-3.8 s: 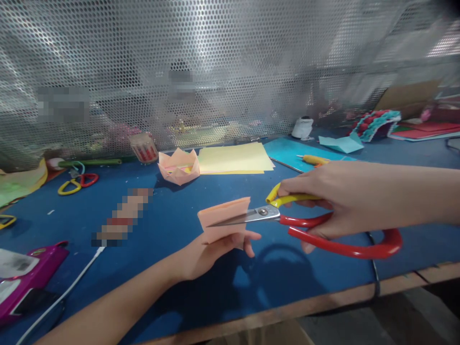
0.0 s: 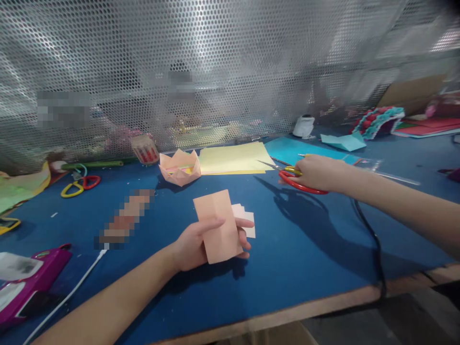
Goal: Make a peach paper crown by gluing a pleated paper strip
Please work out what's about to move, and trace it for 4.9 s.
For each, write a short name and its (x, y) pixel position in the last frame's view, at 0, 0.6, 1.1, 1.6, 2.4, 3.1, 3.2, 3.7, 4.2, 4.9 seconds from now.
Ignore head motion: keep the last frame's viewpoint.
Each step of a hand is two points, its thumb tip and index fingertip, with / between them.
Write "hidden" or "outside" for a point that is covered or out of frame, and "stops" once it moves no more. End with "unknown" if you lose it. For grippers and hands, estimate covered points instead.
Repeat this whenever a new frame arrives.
large scissors with red and yellow handles: (291, 175) (298, 175) (291, 199) (292, 200) (293, 202) (291, 201) (291, 201) (289, 202) (289, 204) (289, 195)
small peach paper sheets: (218, 226) (219, 230) (221, 233) (222, 237) (222, 237) (222, 238) (222, 238) (223, 240) (224, 245) (226, 252)
left hand: (226, 220)/(252, 227) (229, 217)/(258, 235) (232, 216)/(262, 242) (232, 221)/(263, 243) (232, 222)/(262, 243) (231, 220)/(262, 243) (231, 219)/(263, 244) (232, 222)/(264, 250) (233, 228)/(262, 260) (237, 236)/(259, 272)
right hand: (281, 174)/(305, 185) (287, 174)/(307, 183) (286, 215)/(282, 198) unknown

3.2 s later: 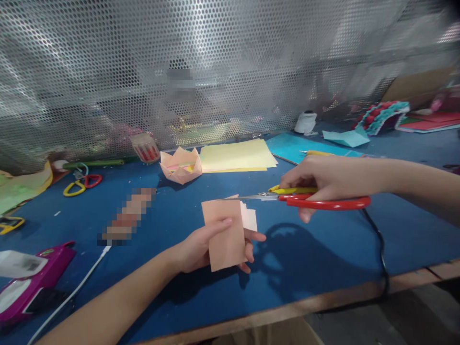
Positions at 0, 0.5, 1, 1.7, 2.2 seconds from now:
large scissors with red and yellow handles: (293, 197) (292, 198) (291, 200) (291, 191) (287, 186)
small peach paper sheets: (224, 235) (225, 238) (226, 242) (228, 249) (229, 259)
left hand: (233, 216)/(265, 241) (234, 219)/(266, 247) (235, 225)/(264, 256) (239, 233)/(262, 269) (245, 247)/(273, 280)
right hand: (290, 211)/(306, 205) (293, 215)/(309, 204) (293, 219)/(301, 210) (288, 208)/(300, 200) (271, 182)/(259, 162)

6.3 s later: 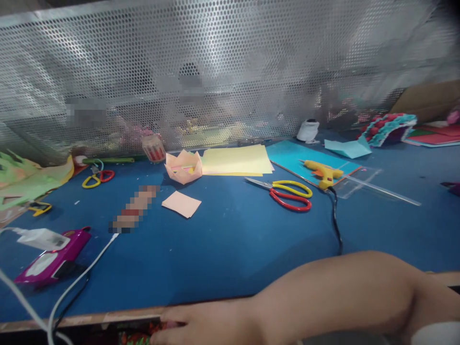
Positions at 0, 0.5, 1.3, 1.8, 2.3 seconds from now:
large scissors with red and yellow handles: (282, 192) (282, 192) (282, 193) (271, 177) hidden
small peach paper sheets: (181, 203) (181, 203) (188, 203) (195, 193) (231, 206)
right hand: outside (170, 298)/(148, 272) (260, 189)/(264, 185) (253, 165)/(257, 160) unknown

